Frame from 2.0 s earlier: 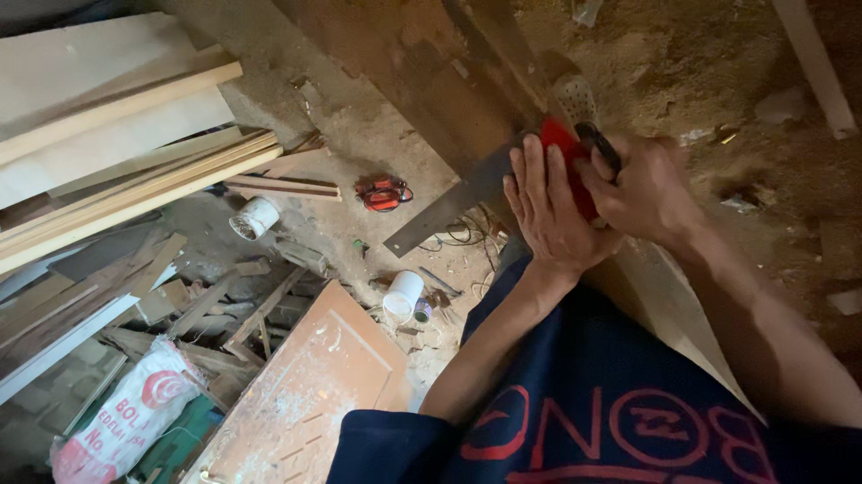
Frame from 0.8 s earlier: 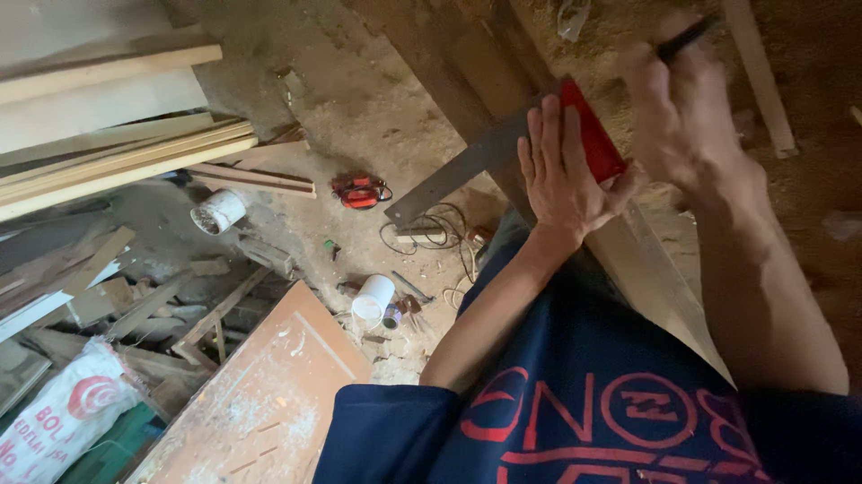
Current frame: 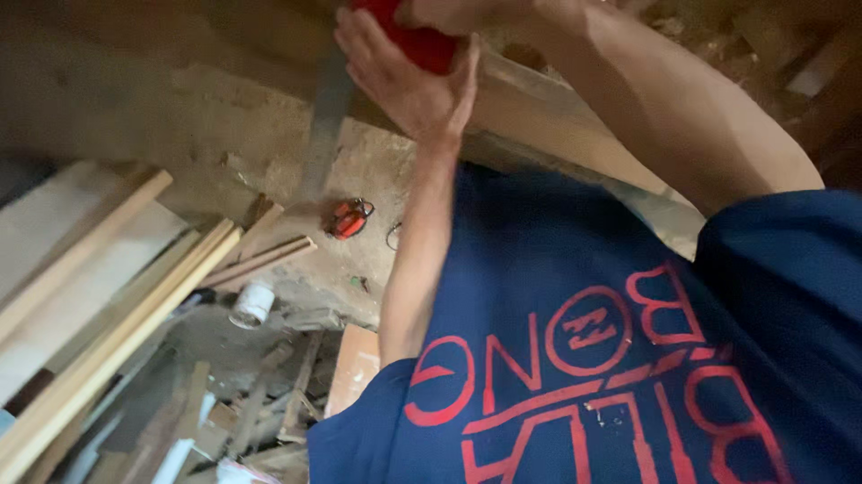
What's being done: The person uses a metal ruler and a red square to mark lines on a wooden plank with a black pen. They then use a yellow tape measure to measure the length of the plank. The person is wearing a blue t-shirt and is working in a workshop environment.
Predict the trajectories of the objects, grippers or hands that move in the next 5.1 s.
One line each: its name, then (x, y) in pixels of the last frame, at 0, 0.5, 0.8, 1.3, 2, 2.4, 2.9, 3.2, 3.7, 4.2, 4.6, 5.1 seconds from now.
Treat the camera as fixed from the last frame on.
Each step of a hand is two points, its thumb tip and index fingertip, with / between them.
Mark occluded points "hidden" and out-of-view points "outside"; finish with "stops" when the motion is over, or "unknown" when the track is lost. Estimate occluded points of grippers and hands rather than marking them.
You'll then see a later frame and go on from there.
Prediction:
metal try square with red handle: (337, 74) (625, 22) (594, 141) (484, 202) (404, 138) (404, 116) (400, 122) (403, 128) (415, 104) (418, 93) (423, 96) (823, 232)
black pen: hidden hidden (734, 121) (675, 174) (581, 124) (589, 120) (612, 142) (597, 141) (615, 154) (579, 184) (701, 177) (805, 206)
left hand: (476, 33)/(363, 7) (535, 121)/(487, 99) (616, 173)/(588, 148) (577, 157)/(479, 169) (499, 98)/(402, 116) (501, 102)/(419, 105) (502, 103)/(418, 109) (503, 109)/(417, 112) (504, 110)/(435, 98) (505, 123)/(444, 102) (499, 117)/(442, 96) (768, 271)/(810, 242)
right hand: (441, 26)/(457, 33) (722, 86)/(765, 82) (673, 157)/(716, 160) (637, 203)/(640, 206) (563, 125)/(560, 120) (567, 116)/(564, 115) (587, 140)/(584, 134) (574, 136)/(570, 129) (591, 145)/(594, 137) (563, 171)/(563, 165) (677, 162)/(683, 166) (803, 223)/(819, 231)

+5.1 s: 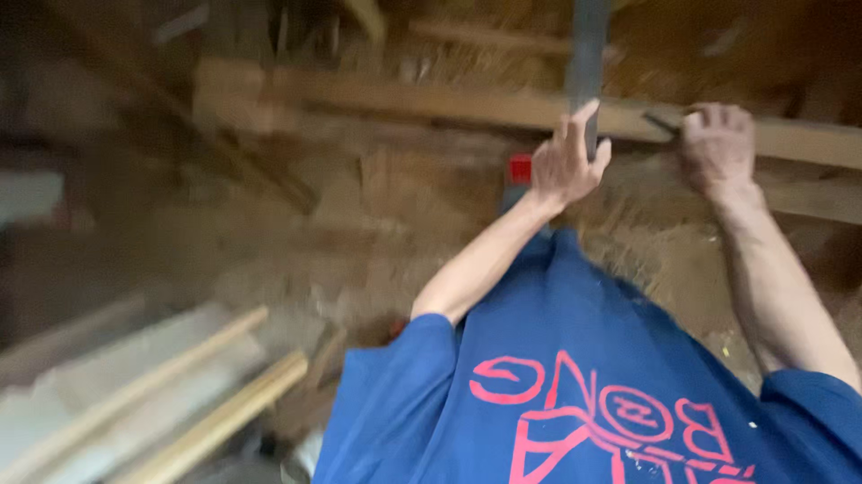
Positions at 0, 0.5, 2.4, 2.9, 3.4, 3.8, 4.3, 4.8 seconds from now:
metal try square with red handle: (583, 94) (588, 84) outside outside outside outside outside outside
black pen: (663, 125) (596, 123) hidden hidden outside outside outside outside
long wooden plank: (687, 132) (687, 132) (687, 132) (687, 132) (687, 132) (855, 122) outside outside
left hand: (600, 143)/(584, 103) (620, 136)/(587, 98) outside outside outside outside outside outside
right hand: (677, 136)/(693, 133) (607, 140)/(613, 119) unknown

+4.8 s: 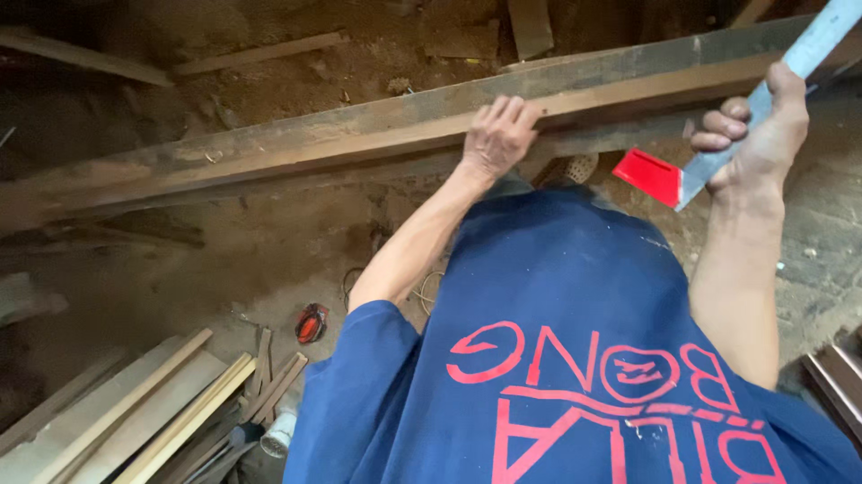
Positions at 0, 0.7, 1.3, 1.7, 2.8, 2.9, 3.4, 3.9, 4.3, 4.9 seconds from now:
metal try square with red handle: (757, 110) (690, 127) (578, 150) (627, 176) (662, 178) (640, 171) (539, 135) (537, 119) stops
black pen: (805, 91) (747, 79) (628, 191) (656, 228) (672, 232) (658, 227) (572, 183) (575, 162) (619, 210) (587, 164)
long wooden plank: (505, 105) (518, 114) (518, 114) (497, 110) (487, 94) (490, 94) (476, 109) (465, 104) stops
left hand: (528, 126)/(531, 110) (585, 210)/(582, 172) (549, 222)/(549, 172) (488, 150)/(491, 106) (483, 114)/(486, 102) (482, 115)/(485, 103) (476, 142)/(482, 124) (485, 174)/(529, 143) (493, 172)/(530, 142) (493, 179)/(533, 141)
right hand: (782, 76)/(758, 87) (713, 85)/(689, 100) (571, 194)/(600, 213) (614, 206)/(631, 229) (645, 202)/(657, 226) (629, 198)/(641, 223) (535, 175)/(553, 196) (537, 151)/(546, 179) (629, 202)/(603, 196) (578, 151)/(575, 147)

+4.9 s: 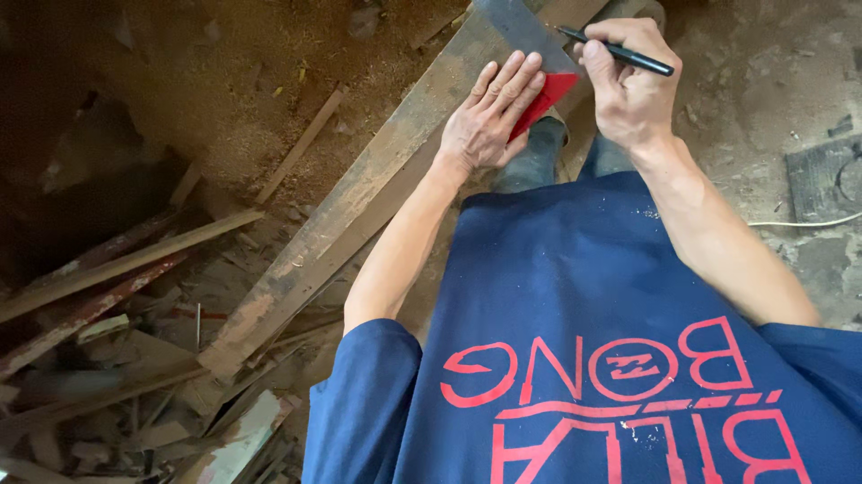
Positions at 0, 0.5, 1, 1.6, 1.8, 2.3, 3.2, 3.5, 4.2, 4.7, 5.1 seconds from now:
metal try square with red handle: (528, 35) (522, 29) (532, 30) (551, 2) outside outside outside outside outside outside outside
black pen: (617, 51) (619, 48) (697, 73) (698, 76) (703, 71) (664, 35) outside outside outside hidden hidden
left hand: (526, 135)/(540, 69) (527, 135)/(540, 67) (527, 122)/(544, 65) (547, 100)/(572, 37) (555, 101)/(577, 35) (560, 97)/(579, 29) outside outside outside outside outside
right hand: (594, 45)/(589, 43) (598, 43)/(591, 33) (673, 69)/(668, 59) (673, 65)/(673, 55) (679, 61)/(676, 54) (650, 16)/(640, 10) outside outside outside unknown

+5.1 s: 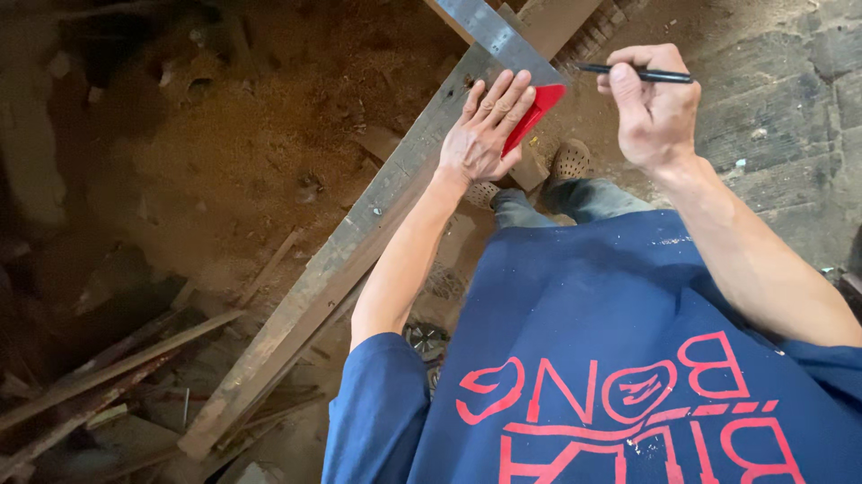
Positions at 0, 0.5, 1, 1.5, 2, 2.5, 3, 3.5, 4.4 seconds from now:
metal try square with red handle: (506, 47) (507, 40) (522, 15) (532, 8) outside outside outside outside outside
black pen: (637, 73) (631, 75) (693, 58) (665, 43) (643, 37) (728, 38) outside outside outside
left hand: (521, 147)/(529, 84) (521, 150)/(532, 84) (539, 129)/(554, 62) (545, 125)/(559, 54) (542, 123)/(558, 54) (581, 70)/outside (601, 57)/outside (608, 54)/outside (641, 13)/outside
right hand: (622, 65)/(619, 64) (610, 70)/(606, 69) (682, 48)/(676, 50) (651, 34)/(650, 34) (628, 25)/(624, 32) (721, 28)/(714, 26) outside outside outside

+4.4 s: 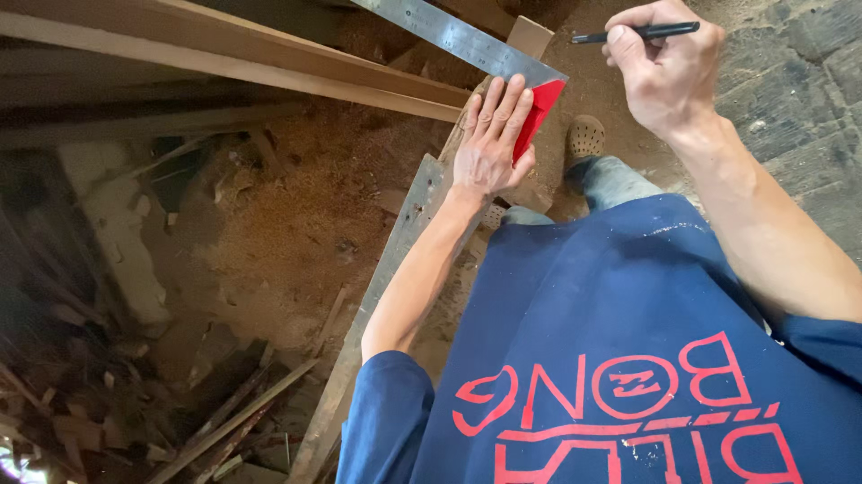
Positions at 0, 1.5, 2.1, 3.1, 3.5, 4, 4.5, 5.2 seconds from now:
metal try square with red handle: (490, 54) (388, 234) (385, 393) (380, 415) (353, 432) (336, 415) (343, 417) (350, 421)
black pen: (637, 32) (420, 246) (394, 328) (339, 357) (338, 350) (362, 357) (340, 389) (310, 396)
long wooden plank: (388, 276) (388, 276) (388, 276) (348, 343) (349, 349) (357, 345) (338, 369) (320, 382)
left hand: (530, 143)/(526, 88) (414, 254)/(404, 253) (412, 414)/(413, 406) (407, 444)/(409, 436) (372, 454)/(372, 445) (353, 436)/(354, 428) (366, 437)/(369, 430) (377, 442)/(380, 435)
right hand: (626, 26)/(615, 28) (406, 267)/(412, 253) (406, 333)/(408, 329) (350, 367)/(351, 352) (347, 368)/(352, 349) (365, 360)/(361, 353) (346, 394)/(338, 386) (322, 403)/(321, 393)

